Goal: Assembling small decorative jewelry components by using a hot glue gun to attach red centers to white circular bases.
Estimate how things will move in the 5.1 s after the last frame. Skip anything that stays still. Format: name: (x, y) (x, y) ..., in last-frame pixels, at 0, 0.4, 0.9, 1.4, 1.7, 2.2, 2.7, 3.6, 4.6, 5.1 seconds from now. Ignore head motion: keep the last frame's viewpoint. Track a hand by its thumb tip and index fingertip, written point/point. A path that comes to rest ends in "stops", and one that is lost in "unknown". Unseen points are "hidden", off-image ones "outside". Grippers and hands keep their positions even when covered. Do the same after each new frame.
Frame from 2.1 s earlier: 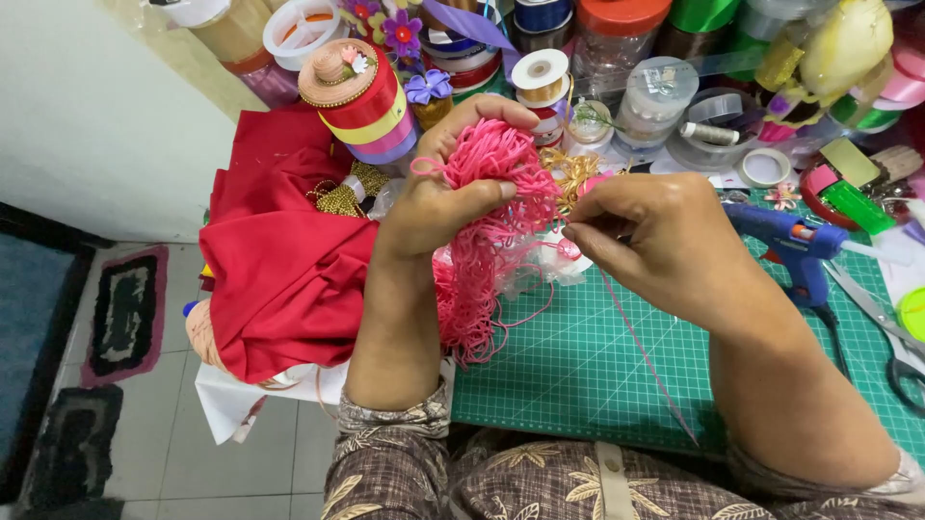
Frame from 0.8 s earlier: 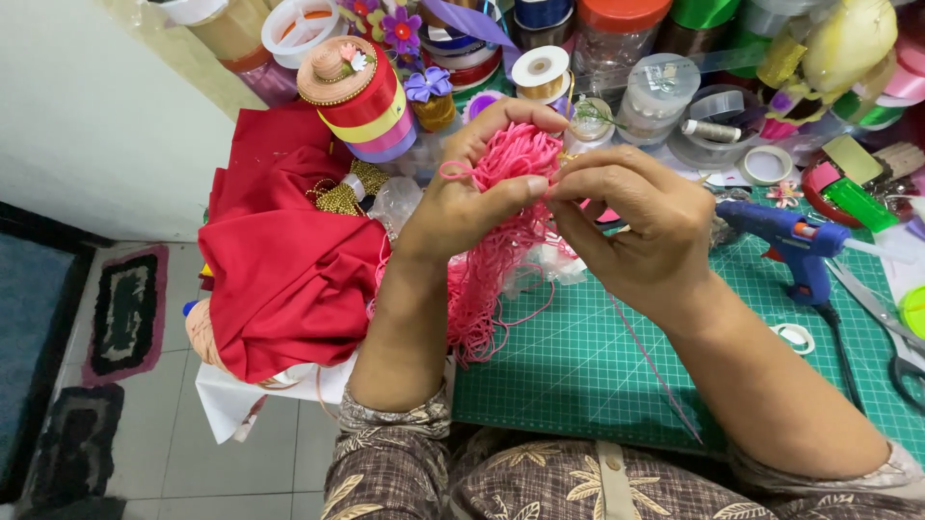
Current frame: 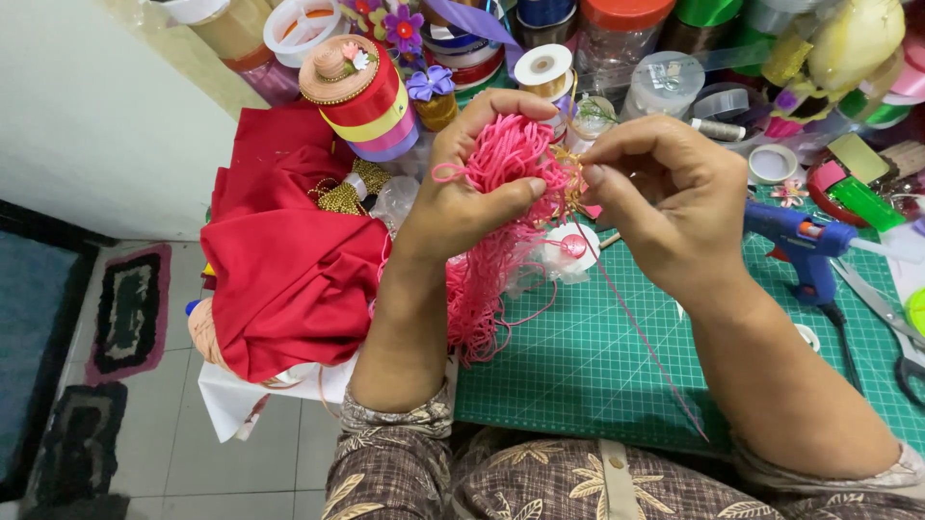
left hand: (547, 179)/(546, 115) (547, 183)/(555, 118) (543, 173)/(553, 115) (537, 164)/(541, 110) (536, 164)/(536, 106) (531, 160)/(529, 99) (547, 170)/(549, 115) stops
right hand: (589, 163)/(589, 161) (570, 182)/(569, 176) (591, 186)/(591, 169) (559, 212)/(568, 204) (558, 216)/(561, 214) (563, 225)/(567, 235) (574, 182)/(574, 180) (569, 177)/(575, 180) (572, 179)/(575, 169) (605, 156)/(601, 163)

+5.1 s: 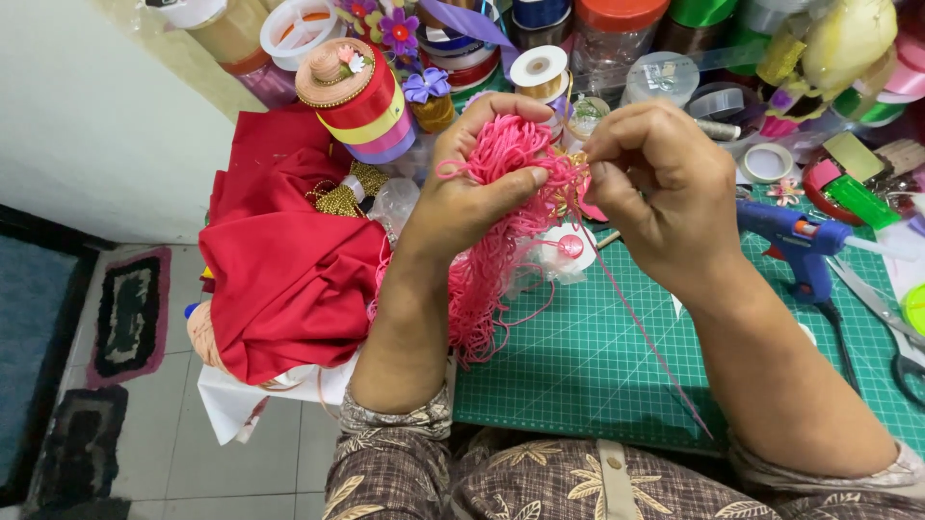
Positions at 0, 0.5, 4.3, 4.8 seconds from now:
bundle of pink cord: (499, 224) (501, 232) (245, 221) (246, 219)
left hand: (547, 169)/(542, 117) (561, 178)/(560, 128) (108, 90)/(71, 76) (135, 65)/(89, 53)
right hand: (598, 155)/(595, 162) (590, 179)/(611, 157) unknown

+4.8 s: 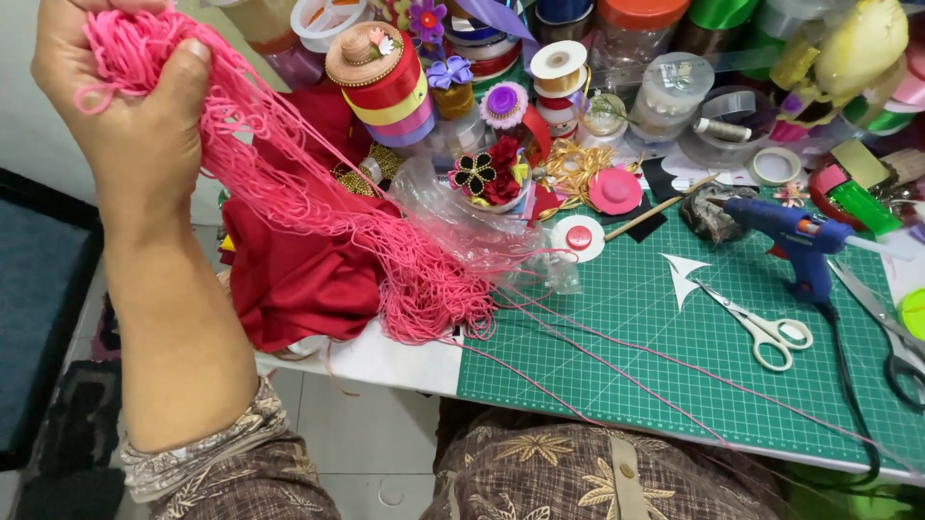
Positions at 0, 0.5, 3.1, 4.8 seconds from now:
bundle of pink cord: (282, 188) (338, 194) (425, 204) (406, 219)
single length of pink cord: hidden (613, 340) (618, 317) (586, 362)
left hand: (192, 33)/(153, 18) (301, 48)/(267, 20) (436, 107)/(419, 86) (402, 121)/(380, 101)

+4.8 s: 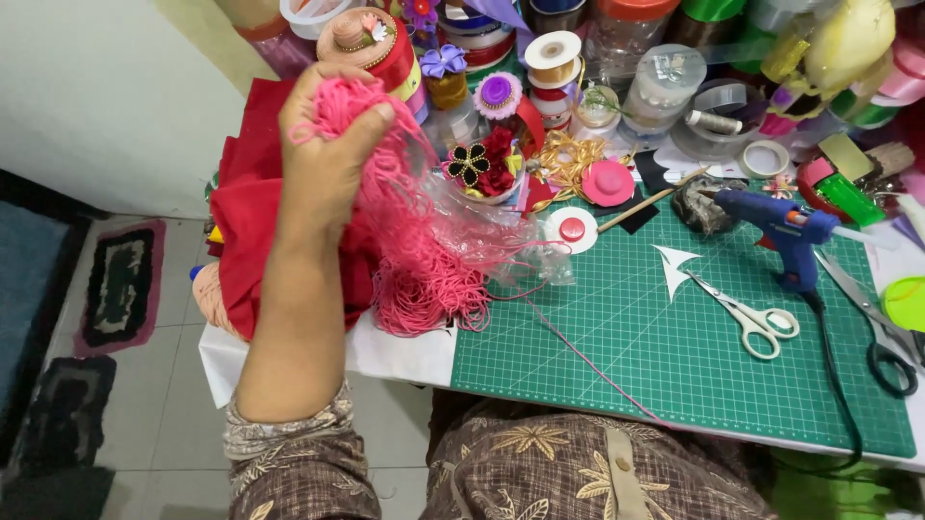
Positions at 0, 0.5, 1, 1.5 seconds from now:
bundle of pink cord: (397, 209) (488, 234) (487, 235) (479, 238)
single length of pink cord: (578, 354) (559, 237) (647, 209) (646, 211)
left hand: (393, 109)/(370, 86) (533, 196)/(516, 165) (530, 196)/(512, 165) (523, 197)/(502, 170)
right hand: (788, 357)/(783, 313) (569, 240)/(559, 231) (670, 202)/(641, 218) (664, 212)/(649, 209)

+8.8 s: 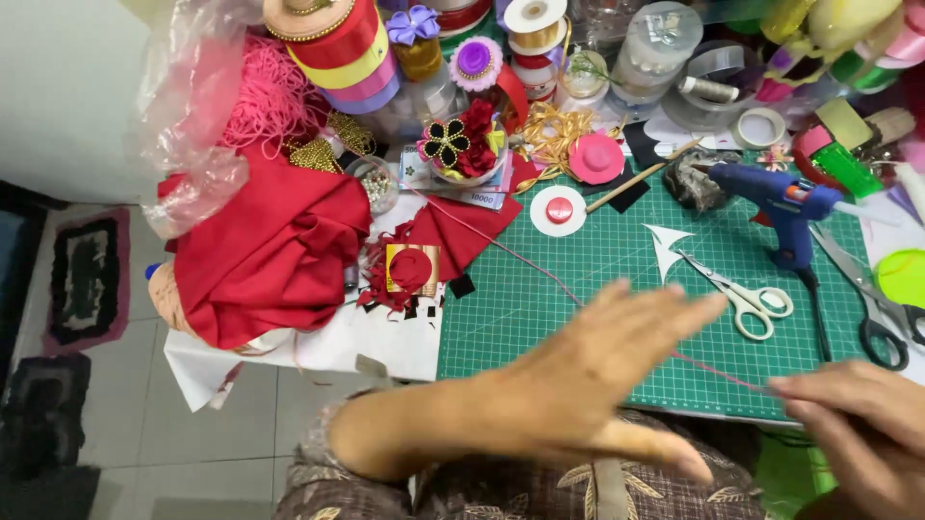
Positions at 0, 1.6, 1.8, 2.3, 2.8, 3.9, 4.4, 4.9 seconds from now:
single length of pink cord: (578, 300) (475, 330) (535, 326) (499, 292) (473, 305) (480, 307) (507, 313) (495, 332)
left hand: (683, 446)/(703, 282) (66, 226)/(84, 231) (515, 296)/(516, 217) (315, 228)/(336, 252) (687, 367)/(699, 310) (641, 321)/(641, 344) (430, 307)/(425, 309) (417, 325)/(408, 323)
right hand: (795, 404)/(774, 375) (888, 433)/(866, 411) (756, 396)/(746, 374) (867, 414)/(848, 397) (674, 349)/(675, 333) (681, 344)/(682, 328) (809, 368)/(804, 361) (741, 371)/(728, 373)

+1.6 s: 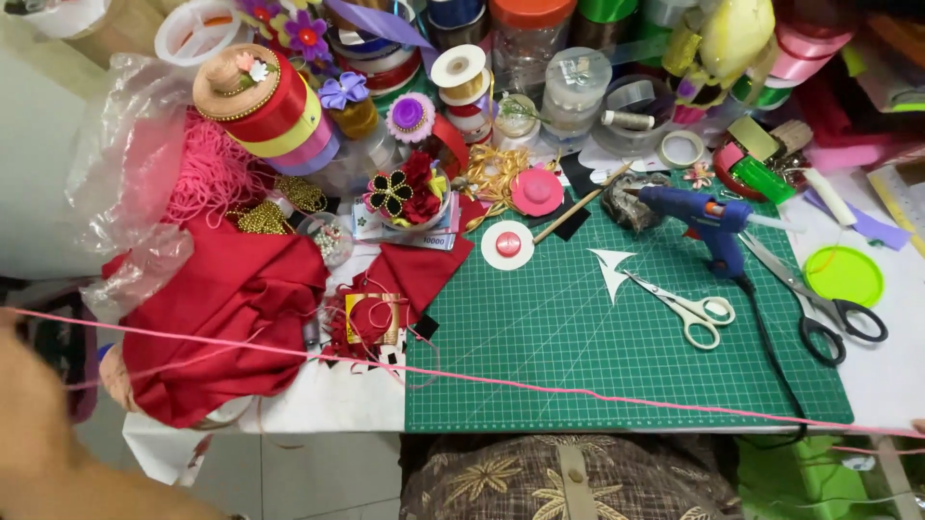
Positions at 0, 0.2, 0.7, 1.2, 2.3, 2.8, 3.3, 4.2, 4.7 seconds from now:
single length of pink cord: (434, 373) (493, 361) (454, 331) (426, 349) (433, 351) (466, 351) (457, 371) (412, 321) (405, 372)
left hand: (3, 319)/(25, 320) (447, 343)/(452, 262) (257, 293)/(282, 313) (625, 390)/(636, 331) (587, 347)/(591, 369) (393, 352)/(390, 355) (382, 373)/(372, 371) (390, 304)/(399, 314) (115, 366)/(132, 384)
right hand: (844, 424)/(822, 404) (706, 407)/(694, 386) (823, 408)/(804, 393) (621, 370)/(620, 354) (627, 365)/(626, 349) (755, 371)/(750, 365) (695, 382)/(684, 385) (561, 326)/(558, 317) (622, 309)/(624, 298)

